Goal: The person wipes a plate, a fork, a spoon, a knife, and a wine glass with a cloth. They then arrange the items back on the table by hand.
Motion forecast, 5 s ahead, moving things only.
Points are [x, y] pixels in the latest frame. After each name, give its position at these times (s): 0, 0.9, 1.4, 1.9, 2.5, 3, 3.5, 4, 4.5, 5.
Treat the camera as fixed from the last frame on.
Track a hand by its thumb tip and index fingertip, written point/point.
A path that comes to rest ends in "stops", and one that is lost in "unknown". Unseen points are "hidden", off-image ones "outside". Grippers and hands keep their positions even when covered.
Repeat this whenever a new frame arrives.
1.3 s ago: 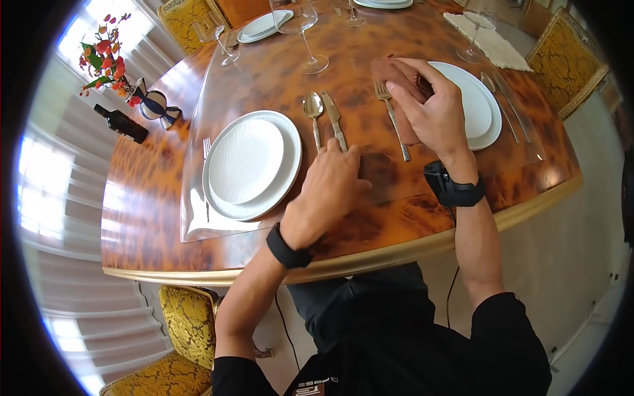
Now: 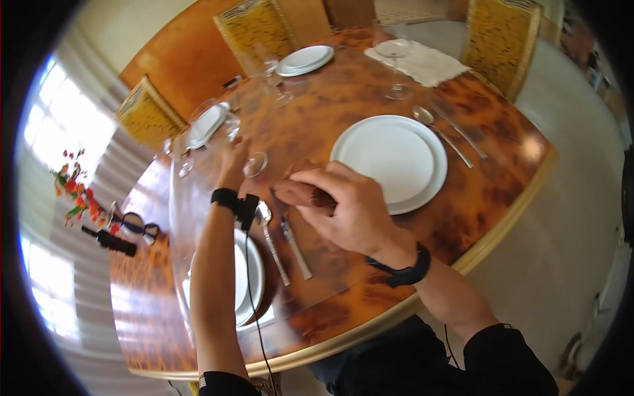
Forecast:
brown cloth: [302, 193] [249, 198] [261, 327] [239, 294] [301, 192] [354, 178] [474, 127] [477, 130] [470, 115] [421, 122]
clear wine glass: [226, 134] [243, 269] [202, 293] [223, 313] [139, 189] [223, 137] [223, 151] stops
clear wine glass: [393, 54] [393, 54] [393, 54] [393, 54] [393, 54] [393, 54] [393, 54] [392, 49] [372, 1] [321, 219]
left hand: [248, 134]/[247, 141] [266, 267]/[228, 230] [241, 306]/[245, 282] [244, 329]/[233, 310] [154, 227]/[169, 240] [236, 147]/[241, 155] [266, 176]/[241, 162] [407, 71]/[405, 74] [384, 22]/[373, 21] [320, 242]/[293, 209]
right hand: [305, 202]/[301, 176] [243, 211]/[231, 180] [264, 328]/[256, 300] [252, 301]/[221, 279] [285, 198]/[286, 165] [352, 181]/[349, 156] [485, 122]/[477, 106] [488, 128]/[483, 111] [478, 121]/[480, 102] [429, 112]/[415, 94]

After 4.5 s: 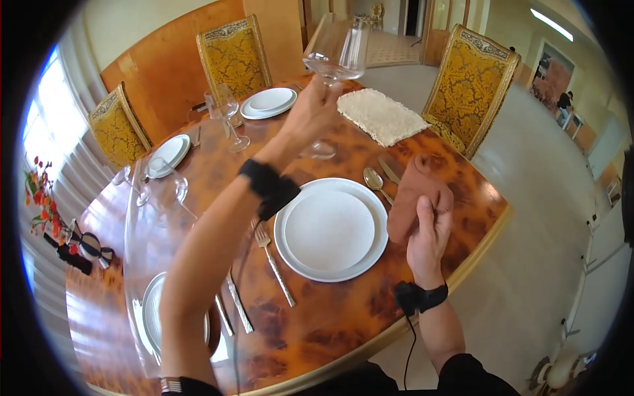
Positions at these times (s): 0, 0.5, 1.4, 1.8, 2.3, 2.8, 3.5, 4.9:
brown cloth: [416, 193] [337, 251] [292, 333] [279, 354] [286, 340] [283, 367] [278, 375] [436, 179]
clear wine glass: [334, 64] [248, 314] [224, 378] [242, 374] [248, 371] [245, 390] [245, 386] [340, 98]
left hand: [343, 89]/[333, 84] [253, 319]/[230, 288] [229, 373]/[206, 335] [236, 364]/[215, 322] [235, 358]/[224, 319] [234, 368]/[229, 339] [230, 365]/[228, 337] [349, 114]/[348, 121]
right hand: [423, 201]/[429, 179] [342, 249]/[334, 224] [295, 341]/[286, 315] [291, 349]/[294, 342] [311, 344]/[299, 315] [283, 377]/[263, 319] [288, 384]/[262, 331] [433, 194]/[453, 177]

